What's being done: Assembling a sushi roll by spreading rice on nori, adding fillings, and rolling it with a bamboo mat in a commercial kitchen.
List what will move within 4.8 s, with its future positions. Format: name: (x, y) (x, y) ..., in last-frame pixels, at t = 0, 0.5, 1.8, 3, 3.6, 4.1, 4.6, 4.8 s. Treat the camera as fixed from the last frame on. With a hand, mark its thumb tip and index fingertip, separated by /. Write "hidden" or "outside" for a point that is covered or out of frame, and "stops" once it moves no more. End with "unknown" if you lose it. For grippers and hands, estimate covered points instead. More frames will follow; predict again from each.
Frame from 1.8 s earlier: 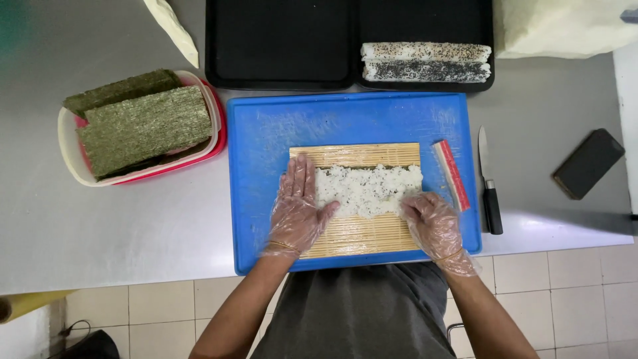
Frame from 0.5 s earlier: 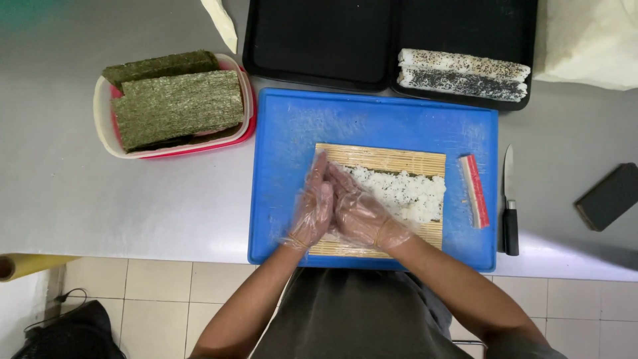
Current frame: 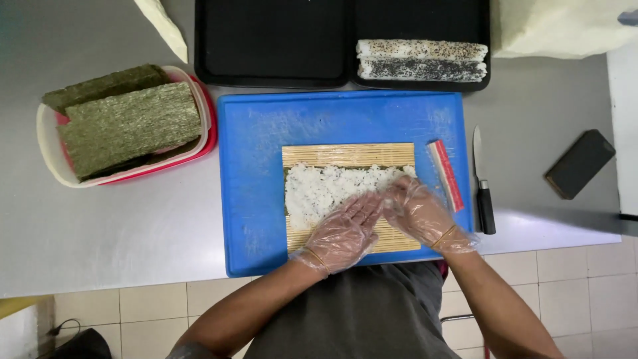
left hand: (378, 242)/(383, 207) (393, 242)/(398, 221) (322, 194)/(318, 165) (335, 171)/(329, 180) (322, 176)/(324, 163) (337, 195)/(335, 163) (347, 162)/(328, 135) (352, 185)/(328, 145)
right hand: (386, 209)/(386, 198) (414, 202)/(413, 189) outside (350, 163)/(360, 169) (360, 171)/(358, 166) (364, 198)/(356, 186) (348, 166)/(348, 131) (349, 164)/(349, 127)

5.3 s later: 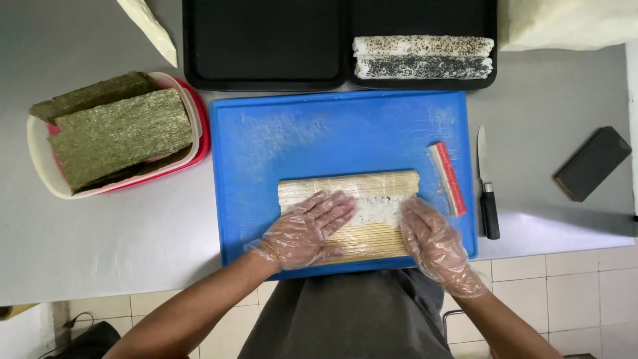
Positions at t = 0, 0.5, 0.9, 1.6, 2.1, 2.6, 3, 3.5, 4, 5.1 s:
bamboo sushi mat: (351, 217) (351, 217) (352, 218) (348, 203) (349, 201) (349, 201) (348, 205) stops
left hand: (345, 254)/(353, 210) (360, 255)/(370, 215) (353, 218)/(342, 167) (331, 195)/(337, 176) (353, 193)/(328, 155) (272, 176)/(272, 186) (274, 188)/(274, 194) (314, 199)/(306, 176) (314, 210)/(312, 206) (354, 256)/(350, 216)
right hand: (402, 229)/(401, 219) (395, 228)/(390, 214) (403, 251)/(424, 241) (351, 206)/(363, 167) (342, 204)/(355, 175) (411, 184)/(414, 176) (413, 209)/(412, 200) (379, 201)/(388, 169) (396, 203)/(392, 189) (373, 233)/(364, 212)

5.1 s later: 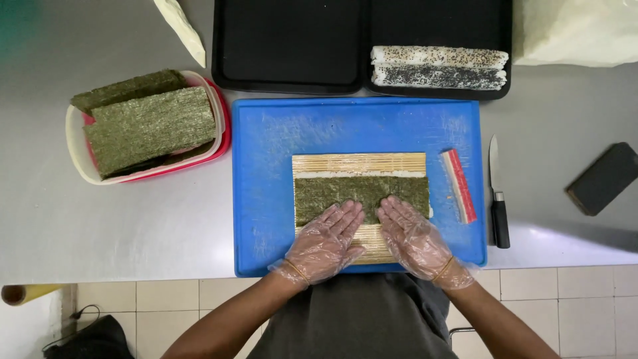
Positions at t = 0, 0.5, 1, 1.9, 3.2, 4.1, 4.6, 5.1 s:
black-handled knife: (497, 195) (497, 195) (497, 195) (504, 215) (476, 205) (474, 199) (473, 208) (480, 214)
left hand: (364, 253)/(362, 215) (363, 197)/(334, 149) (340, 183)/(328, 154) (460, 181)/(466, 172) (449, 159)/(453, 157) (450, 161)/(453, 156) (452, 193)/(455, 186) (449, 208)/(456, 201)
right hand: (384, 232)/(375, 212) (364, 198)/(371, 154) (455, 193)/(462, 186) (490, 231)/(499, 208) (467, 235)/(468, 207) (469, 216)/(467, 184) (469, 232)/(467, 202) (472, 250)/(473, 209)

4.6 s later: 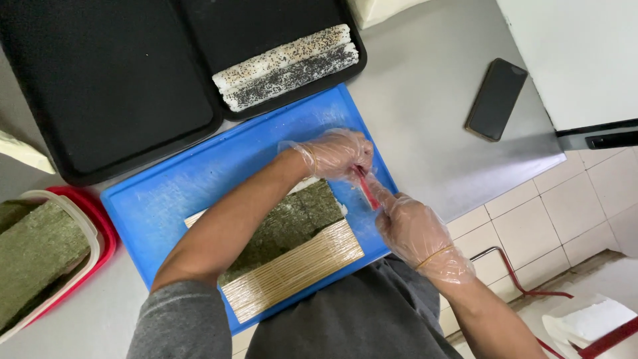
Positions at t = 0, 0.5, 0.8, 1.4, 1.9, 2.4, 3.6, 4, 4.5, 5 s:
black-handled knife: (375, 197) (380, 204) (391, 215) (402, 236) (422, 180) (408, 175) stops
red and white crab stick: (362, 179) (363, 182) (366, 184) (366, 186) (360, 182) (354, 179) hidden (373, 168) (346, 193) (288, 255)
left hand: (358, 185)/(358, 177) (365, 198)/(369, 187) (365, 196)/(371, 187) (369, 189)/(370, 187) (346, 194)/(355, 179) (281, 280)/(281, 270) outside outside/(210, 351) (267, 285)/(270, 288) (285, 249)/(287, 236)
right hand: (385, 219)/(372, 190) (390, 237)/(377, 196) (397, 250)/(383, 204) (417, 272)/(405, 231) (423, 195)/(425, 170) (353, 188)/(350, 184) (263, 293)/(267, 292) (371, 155)/(381, 141) (339, 197)/(353, 197) (280, 261)/(288, 250)

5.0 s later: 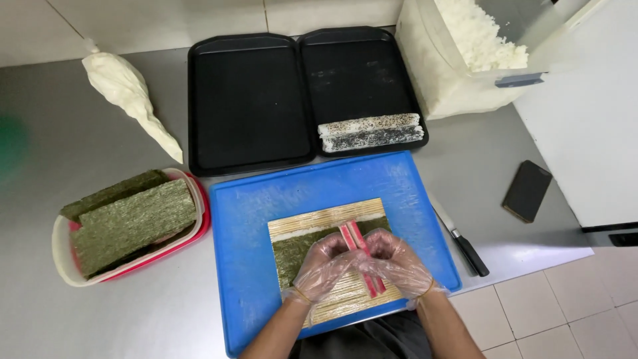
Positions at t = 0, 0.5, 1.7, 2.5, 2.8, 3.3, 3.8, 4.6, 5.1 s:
red and white crab stick: (363, 259) (340, 253) (362, 169) (341, 248) (372, 235) (361, 235) (375, 234) (370, 236) (368, 235)
white crab stick half: hidden (334, 256) (320, 241) (295, 258) (316, 249) (302, 253) stops
clear plastic wrapper: (361, 257) (337, 247) (348, 184) stops
left hand: (362, 253)/(361, 246) (338, 248)/(342, 244) (315, 232)/(310, 227) (287, 261)/(276, 250) (316, 256)/(300, 236) (347, 251)/(346, 239) (346, 249)/(346, 247) (346, 244)/(346, 244) (348, 249)/(346, 247)
right hand: (358, 260)/(364, 255) (337, 256)/(336, 241) (353, 183)/(353, 166) (332, 253)/(327, 240) (369, 242)/(363, 234) (363, 240)/(361, 234) (396, 234)/(393, 226) (397, 238)/(401, 234) (347, 192)/(348, 180)

